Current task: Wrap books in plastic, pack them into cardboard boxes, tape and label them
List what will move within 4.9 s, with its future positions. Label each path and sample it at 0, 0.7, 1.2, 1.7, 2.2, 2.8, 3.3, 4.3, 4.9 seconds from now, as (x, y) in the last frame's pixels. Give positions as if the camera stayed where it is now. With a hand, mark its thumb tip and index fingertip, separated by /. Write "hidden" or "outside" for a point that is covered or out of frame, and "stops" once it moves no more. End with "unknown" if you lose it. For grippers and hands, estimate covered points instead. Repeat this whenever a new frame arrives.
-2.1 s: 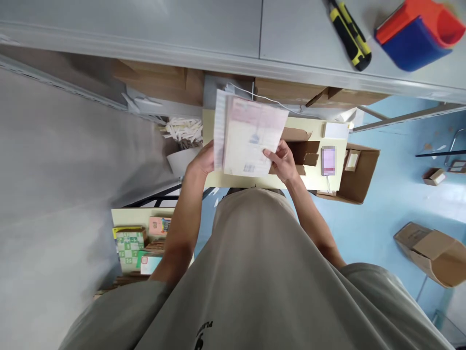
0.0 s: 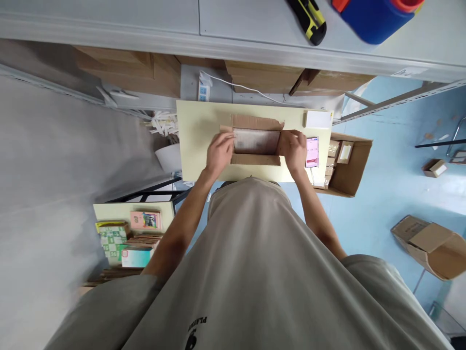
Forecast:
orange and blue tape dispenser: (376, 17) (376, 17) (376, 17) (376, 17) (376, 17) outside (349, 69) (253, 163) (240, 163)
left hand: (229, 143)/(236, 139) (232, 163)/(242, 153) (241, 142)/(237, 123) (234, 145)/(237, 140) (238, 146)/(238, 146) (312, 68)/(316, 41) (315, 128)/(307, 123) (228, 155)/(235, 152) (226, 149)/(228, 155)
right hand: (288, 139)/(283, 133) (270, 168)/(268, 154) (273, 142)/(278, 129) (277, 147)/(277, 140) (281, 149)/(279, 147) (358, 27)/(377, 1) (325, 98)/(331, 75) (252, 178)/(263, 167) (229, 166)/(253, 168)

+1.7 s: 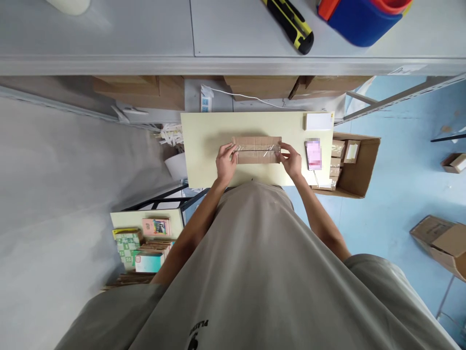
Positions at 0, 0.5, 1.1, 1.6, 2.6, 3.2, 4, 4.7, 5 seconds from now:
orange and blue tape dispenser: (363, 18) (363, 18) (357, 4) (339, 73) (253, 169) (243, 170) (245, 161) stops
left hand: (235, 152)/(238, 146) (239, 153)/(239, 153) (302, 76)/(304, 50) (308, 135)/(301, 129) (224, 165)/(232, 161) (225, 157)/(228, 163) (239, 155)/(239, 158) (247, 166)/(240, 150) (252, 165)/(250, 156)
right hand: (277, 152)/(277, 144) (281, 153)/(279, 151) (346, 32)/(365, 3) (318, 103)/(324, 79) (250, 185)/(262, 174) (227, 175)/(252, 175) (226, 165)/(250, 165) (233, 165)/(252, 162) (230, 166)/(248, 160)

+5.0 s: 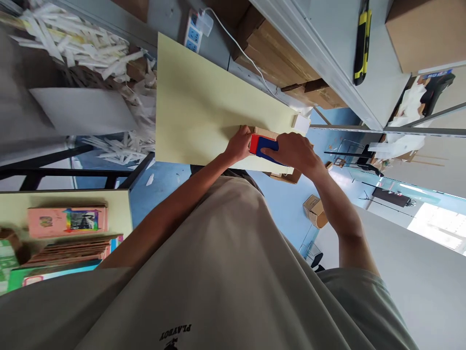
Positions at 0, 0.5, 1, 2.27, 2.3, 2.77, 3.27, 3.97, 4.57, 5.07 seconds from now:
small cardboard box: (261, 137) (257, 142) (256, 139) (263, 144) (263, 143) (297, 153) (297, 153) (278, 145) (270, 146) (263, 130)
orange and blue tape dispenser: (267, 148) (279, 149) (270, 147) (287, 150) (287, 150) (316, 138) (391, 76) (374, 92) stops
left hand: (257, 150)/(258, 142) (251, 150)/(255, 137) (249, 135)/(243, 138) (251, 133)/(244, 138) (250, 133)/(244, 138) (312, 138)/(310, 120) (380, 113)/(396, 90) (260, 142)/(249, 138) (252, 140)/(245, 139) (236, 132)/(238, 128)
right hand: (259, 149)/(273, 147) (272, 149)/(284, 150) (269, 148)/(273, 142) (287, 155)/(287, 152) (287, 155)/(286, 153) (320, 143)/(319, 143) (390, 90)/(379, 81) (283, 147)/(286, 137) (284, 147)/(276, 142) (279, 140)/(274, 141)

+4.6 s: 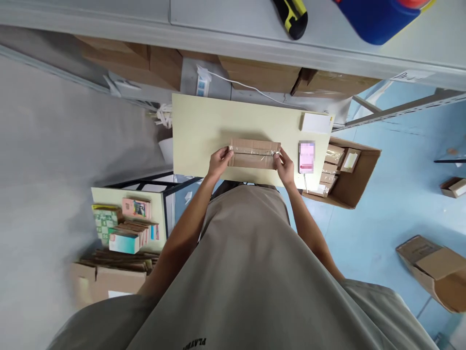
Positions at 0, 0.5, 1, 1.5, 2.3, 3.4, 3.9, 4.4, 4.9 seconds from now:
small cardboard box: (255, 154) (239, 138) (229, 139) stops
white label: (316, 122) (316, 122) (316, 122) (316, 122) (316, 122) (304, 117) (291, 117) (287, 108) (272, 135)
left hand: (234, 149)/(233, 150) (214, 144)/(217, 141) (207, 158)/(213, 152) (222, 144)/(229, 136) (293, 133)/(296, 127) (293, 107)/(292, 116) (288, 101)/(280, 112) (285, 101)/(279, 109) (267, 150)/(260, 144)
right hand: (275, 153)/(277, 149) (261, 145)/(265, 148) (253, 164)/(253, 161) (278, 155)/(279, 162) (320, 125)/(322, 126) (318, 116)/(311, 118) (301, 109)/(302, 121) (302, 111)/(303, 121) (284, 123)/(283, 136)

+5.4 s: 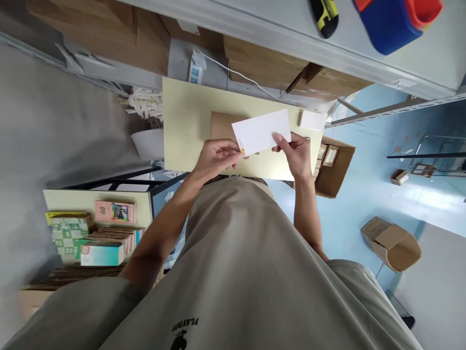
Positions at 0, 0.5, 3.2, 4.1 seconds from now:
white label: (261, 132) (200, 129) (230, 128) (259, 137)
left hand: (248, 156)/(241, 155) (181, 158)/(186, 159) (170, 103)/(158, 105) (247, 137)/(237, 143)
right hand: (273, 132)/(273, 143) (210, 128)/(224, 142) (239, 134)/(241, 141) (247, 160)/(244, 160)

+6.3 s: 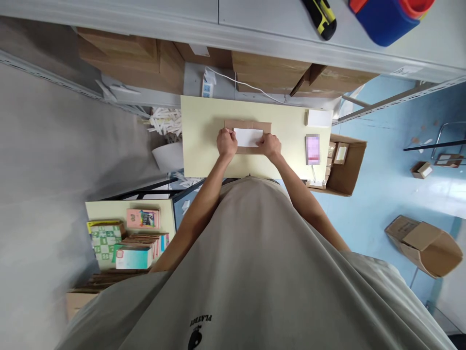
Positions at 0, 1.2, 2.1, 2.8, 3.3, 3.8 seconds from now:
small cardboard box: (248, 137) (248, 137) (248, 137) (252, 159) (259, 169) (300, 186)
left hand: (232, 133)/(232, 134) (233, 135)/(234, 134) (226, 148)/(225, 141) (232, 156)/(232, 155) unknown
right hand: (260, 142)/(259, 143) (237, 132)/(238, 135) (278, 148)/(279, 148) (276, 160)/(277, 159) (276, 176)/(277, 172) (321, 191)/(314, 185)

